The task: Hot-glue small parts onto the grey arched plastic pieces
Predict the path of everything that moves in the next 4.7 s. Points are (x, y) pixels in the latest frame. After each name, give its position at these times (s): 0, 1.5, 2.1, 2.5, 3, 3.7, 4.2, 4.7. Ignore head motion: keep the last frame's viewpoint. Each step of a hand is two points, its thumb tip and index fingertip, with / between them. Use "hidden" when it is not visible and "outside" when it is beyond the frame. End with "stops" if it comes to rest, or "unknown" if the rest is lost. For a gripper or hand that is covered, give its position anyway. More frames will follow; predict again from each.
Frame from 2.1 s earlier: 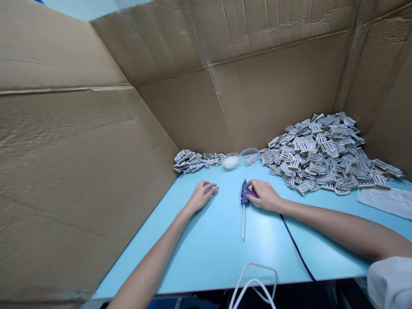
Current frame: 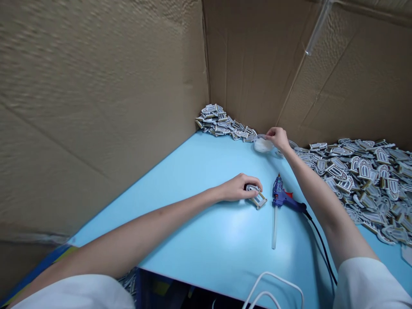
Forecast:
blue hot glue gun: (281, 195) (281, 195) (297, 193) (288, 199) (287, 198) (287, 199) (303, 187) (300, 199)
grey arched plastic piece: (256, 197) (259, 199) (261, 198) (263, 201) (263, 201) (263, 201) (266, 203) (267, 206)
left hand: (259, 195)/(261, 194) (256, 201)/(266, 182) (260, 206)/(261, 193) (261, 208)/(263, 195) (261, 207)/(264, 195) (261, 207)/(264, 195) (263, 204)/(267, 191) (260, 205)/(266, 196)
right hand: (265, 137)/(266, 138) (269, 199)/(268, 187) (292, 200)/(289, 206) (283, 202)/(286, 216) (282, 204)/(290, 216) (282, 204)/(285, 214) (299, 191)/(292, 199) (296, 204)/(291, 212)

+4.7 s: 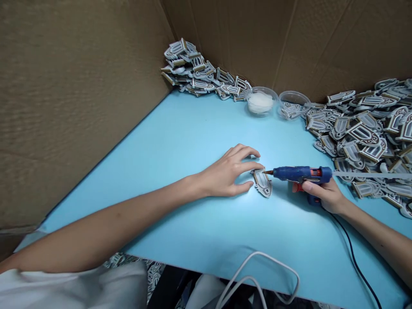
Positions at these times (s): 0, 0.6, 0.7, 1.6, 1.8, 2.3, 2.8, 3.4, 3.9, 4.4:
blue hot glue gun: (305, 175) (292, 177) (292, 178) (305, 174) (295, 167) (288, 169) stops
grey arched plastic piece: (262, 183) (265, 182) (265, 182) (264, 180) (259, 172) (342, 100) hidden hidden hidden hidden
grey arched plastic piece: hidden hidden hidden hidden hidden hidden hidden (234, 118) (241, 164) (245, 165)
left hand: (253, 182)/(262, 171) (257, 182)/(262, 172) (257, 183)/(262, 172) (257, 183)/(260, 172) (252, 175)/(249, 167) (356, 72)/(338, 84) (252, 71)/(246, 68) (239, 116)/(240, 116) (247, 153)/(241, 152) (254, 179)/(251, 149)
right hand: (299, 183)/(293, 190) (285, 184)/(287, 194) (284, 183)/(288, 194) (294, 180)/(291, 182) (291, 176)/(295, 171) (293, 181)/(289, 163) (294, 176)/(289, 166) (291, 171)/(289, 165) (287, 121)/(281, 124) (271, 89)/(262, 85)

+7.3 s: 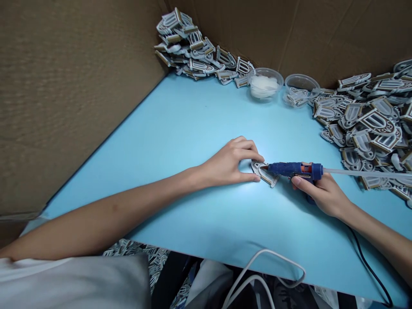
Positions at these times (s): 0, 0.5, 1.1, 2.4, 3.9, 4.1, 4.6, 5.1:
blue hot glue gun: (298, 171) (298, 171) (291, 164) stops
grey arched plastic piece: (265, 173) (265, 173) (258, 155) hidden hidden hidden hidden hidden
grey arched plastic piece: hidden hidden hidden (229, 100) (259, 178) stops
left hand: (263, 180)/(265, 164) (263, 179)/(265, 164) (258, 159)/(256, 147) (234, 103)/(229, 99) (257, 196)/(264, 177) (259, 194)/(261, 170) (259, 195)/(261, 166) (260, 196)/(261, 166)
right hand: (290, 176)/(297, 190) (290, 177)/(299, 192) (299, 179)/(296, 158) (305, 178)/(294, 159) (279, 115)/(276, 117) (271, 163)/(269, 161) (266, 174)/(262, 178) (264, 173)/(262, 177)

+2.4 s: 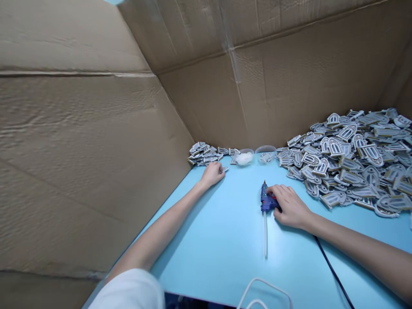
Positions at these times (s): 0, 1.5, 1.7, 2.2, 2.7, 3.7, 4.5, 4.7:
blue hot glue gun: (268, 200) (268, 200) (268, 200) (268, 200) (268, 200) (270, 204) (267, 209) (266, 210)
grey arched plastic piece: (223, 171) (242, 217) (242, 216) (242, 215) (242, 216) (247, 217) stops
left hand: (227, 172)/(224, 170) (242, 232)/(245, 215) (243, 231)/(242, 211) (244, 231)/(241, 207) (244, 232)/(241, 207) (242, 221)/(244, 213) stops
right hand: (279, 210)/(267, 197) (246, 172)/(246, 173) (242, 202)/(240, 201) (242, 211)/(239, 214) (244, 212)/(242, 216) (264, 211)/(272, 218) (262, 217)/(274, 225) (262, 216)/(273, 225)

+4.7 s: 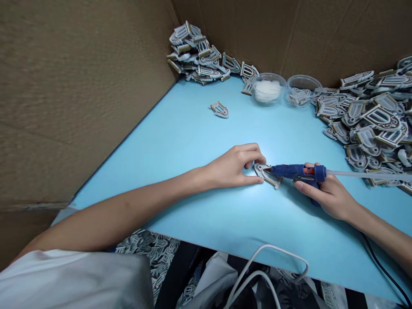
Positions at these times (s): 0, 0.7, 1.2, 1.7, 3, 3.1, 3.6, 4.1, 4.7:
blue hot glue gun: (300, 173) (296, 161) (297, 165) (315, 157) (304, 182) (303, 182) (330, 165) (298, 160) (299, 160)
grey arched plastic piece: (268, 175) (266, 176) (271, 184) (270, 183) (272, 184) (272, 184) (272, 183) (281, 128) hidden
grey arched plastic piece: (220, 110) (220, 110) (220, 110) (220, 110) (220, 110) (220, 110) (220, 110) (220, 110) (231, 125)
left hand: (264, 180)/(264, 169) (261, 179)/(268, 168) (263, 175)/(275, 173) (250, 179)/(285, 177) (263, 184)/(263, 176) (262, 184)/(262, 175) (262, 184)/(261, 176) (297, 108)/(269, 118) (274, 88)/(260, 88)
right hand: (294, 181)/(301, 191) (299, 174)/(299, 155) (319, 167)/(306, 157) (316, 167)/(316, 169) (293, 188)/(305, 199) (294, 188)/(305, 198) (306, 174)/(307, 174) (308, 176)/(306, 156) (311, 178)/(306, 158)

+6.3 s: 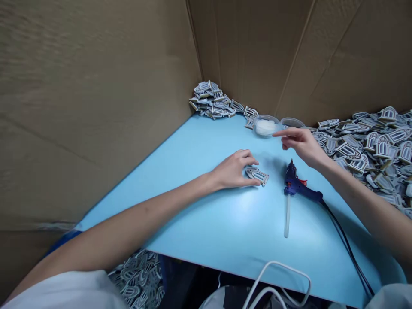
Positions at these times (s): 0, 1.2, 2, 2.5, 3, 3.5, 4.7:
blue hot glue gun: (294, 183) (294, 183) (293, 183) (314, 191) (301, 199) (299, 196) (329, 182)
grey arched plastic piece: (257, 175) (267, 201) (268, 201) (273, 201) (269, 199) stops
left hand: (260, 184)/(260, 168) (266, 204)/(278, 182) (264, 200)/(269, 205) (270, 203)/(273, 199) (270, 206)/(272, 192) (271, 206)/(273, 193) (269, 200)/(276, 192)
right hand: (280, 141)/(274, 138) (269, 195)/(266, 199) (297, 195)/(300, 188) (307, 197)/(305, 204) (294, 205)/(297, 213) (293, 203)/(302, 216) (322, 185)/(314, 191)

